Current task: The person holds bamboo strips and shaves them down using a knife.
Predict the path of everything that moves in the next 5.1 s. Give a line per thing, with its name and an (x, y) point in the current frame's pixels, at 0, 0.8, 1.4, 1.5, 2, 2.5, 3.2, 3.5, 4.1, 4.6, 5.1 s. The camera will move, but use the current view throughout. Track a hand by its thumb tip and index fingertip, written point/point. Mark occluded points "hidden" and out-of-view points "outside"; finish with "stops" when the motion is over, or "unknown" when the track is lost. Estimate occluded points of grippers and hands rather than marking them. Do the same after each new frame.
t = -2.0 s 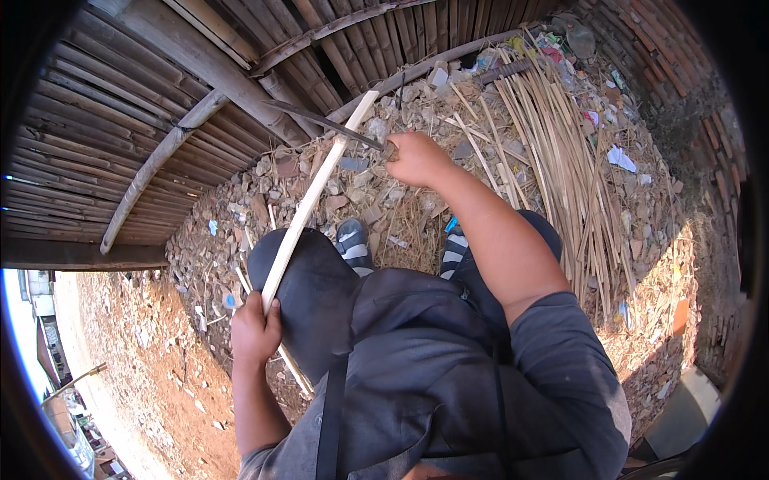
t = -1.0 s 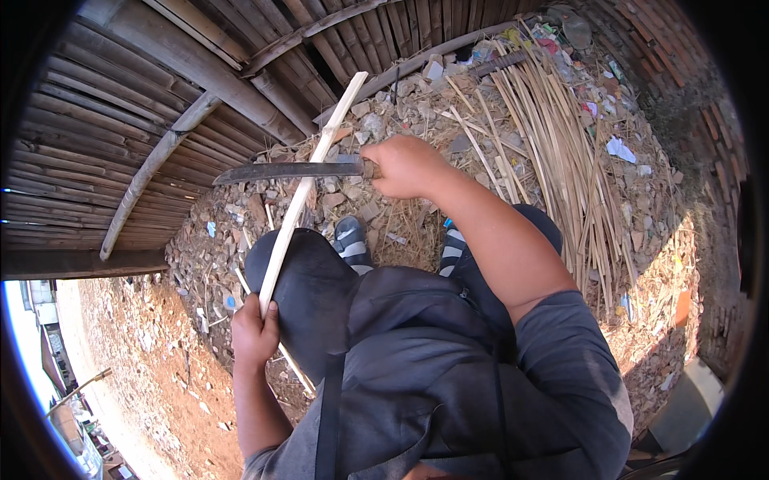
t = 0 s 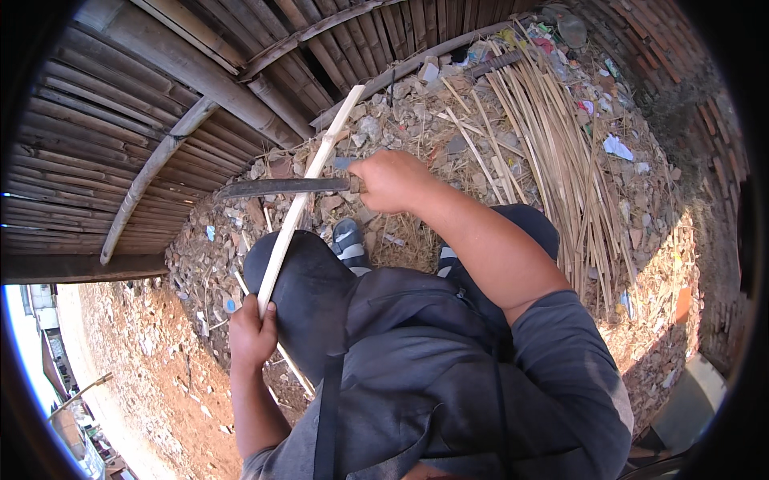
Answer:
long dark-bladed knife: (293, 185) (324, 122) (304, 150) (291, 194) (290, 203) (292, 189) (345, 106) (294, 188) (313, 145) (320, 135) (308, 142)
right hand: (372, 194)/(360, 176) (381, 166)/(381, 147) (368, 181)/(368, 163) (364, 204)/(362, 186) (368, 208)/(363, 189) (367, 203)/(366, 185) (390, 152)/(390, 140) (367, 200)/(363, 185) (375, 179)/(370, 162) stops

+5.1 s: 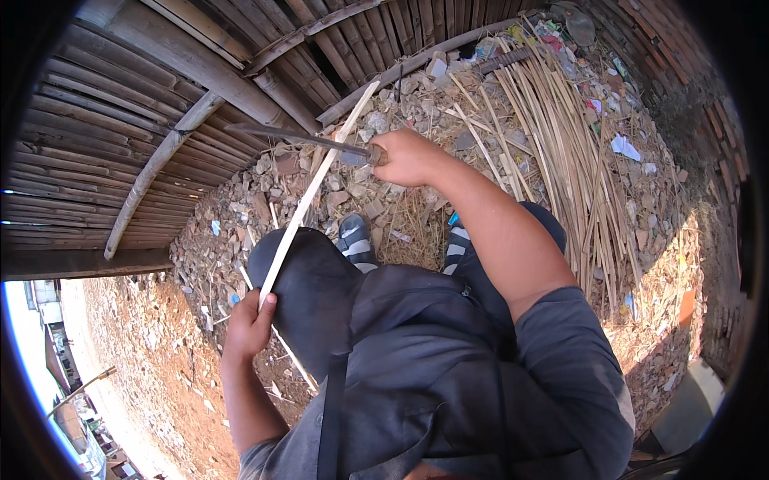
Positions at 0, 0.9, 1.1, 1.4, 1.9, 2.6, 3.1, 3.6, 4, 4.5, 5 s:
pale bamboo strip: (310, 193) (316, 190) (312, 194) (311, 189) (308, 196) (303, 188) (302, 186) (301, 187) (302, 187) (297, 187) (294, 185)
long dark-bladed knife: (312, 139) (294, 197) (313, 143) (309, 148) (330, 121) (308, 150) (314, 134) (323, 124) (310, 146) (298, 166) (313, 133)
right hand: (380, 172)/(377, 160) (371, 199)/(366, 181) (379, 178)/(375, 163) (375, 182)/(373, 164) (386, 164)/(385, 148) (374, 175)/(371, 153) (378, 169)/(375, 150) (379, 166)/(378, 149) (380, 176)/(373, 154) (372, 185)/(364, 166) (375, 173)/(371, 155)

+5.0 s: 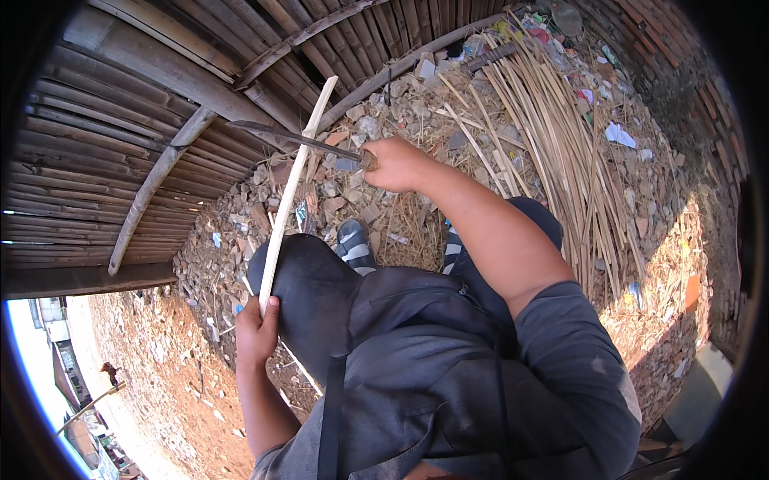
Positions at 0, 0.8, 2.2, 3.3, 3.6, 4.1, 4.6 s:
long dark-bladed knife: (305, 140) (306, 150) (305, 149) (294, 175) (307, 138) (308, 150) (303, 148)

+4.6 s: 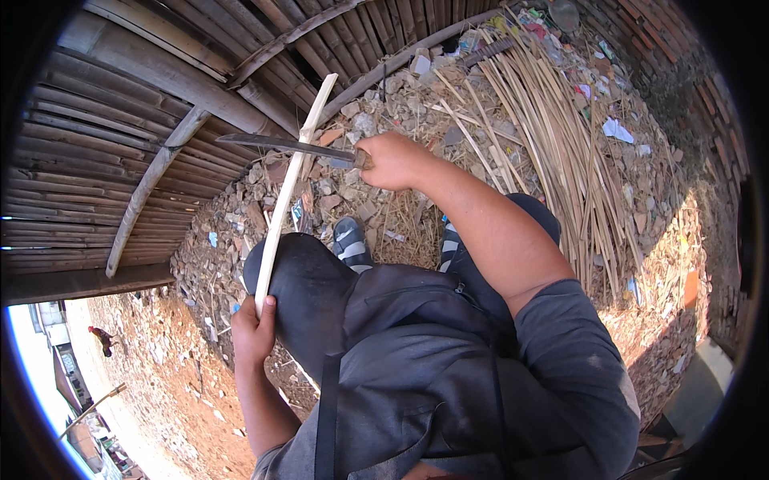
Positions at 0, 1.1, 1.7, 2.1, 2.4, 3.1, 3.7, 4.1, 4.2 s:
long dark-bladed knife: (297, 146) (297, 163) (310, 133) (287, 182) (318, 122) (322, 115) (304, 135) (293, 159) (290, 159)
right hand: (364, 176)/(359, 158) (372, 179)/(368, 162) (374, 168)/(369, 150) (365, 193)/(356, 176) (378, 156)/(373, 136) (383, 154)/(381, 133) (372, 167)/(369, 149) (364, 183)/(358, 163) (364, 180)/(357, 160)

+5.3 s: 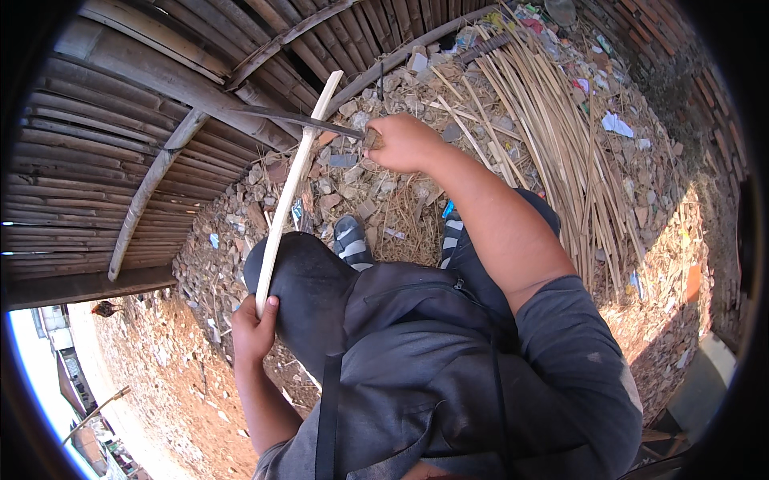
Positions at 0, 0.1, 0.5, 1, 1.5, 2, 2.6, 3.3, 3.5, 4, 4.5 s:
long dark-bladed knife: (310, 121) (305, 130) (301, 137) (310, 125) (295, 149) (282, 179) (301, 134) (296, 145) stops
right hand: (367, 151)/(366, 129) (367, 164)/(364, 142) (363, 167)/(362, 148) (366, 161)/(370, 137) (370, 169)/(363, 153) (358, 191)/(352, 174) (363, 170)/(362, 149) (363, 170)/(362, 155) (361, 171)/(358, 156) (360, 174)/(358, 157) (372, 171)/(369, 150)

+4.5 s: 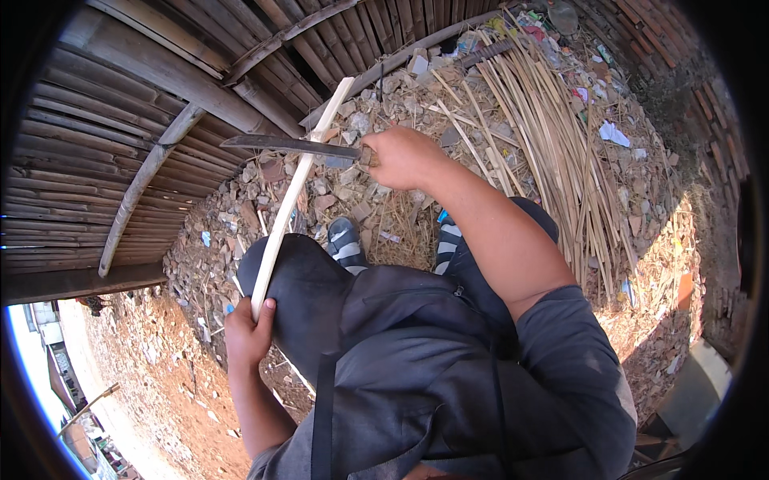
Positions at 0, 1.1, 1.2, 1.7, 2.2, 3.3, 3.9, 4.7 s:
long dark-bladed knife: (299, 145) (297, 144) (308, 129) (316, 122) (308, 129) (297, 168) (297, 155) (291, 181)
right hand: (375, 173)/(373, 152) (367, 173)/(361, 154) (370, 160)/(368, 143) (374, 156)/(371, 138) (378, 160)/(370, 144) (374, 187)/(370, 166) (378, 174)/(368, 153) (370, 190)/(364, 171)

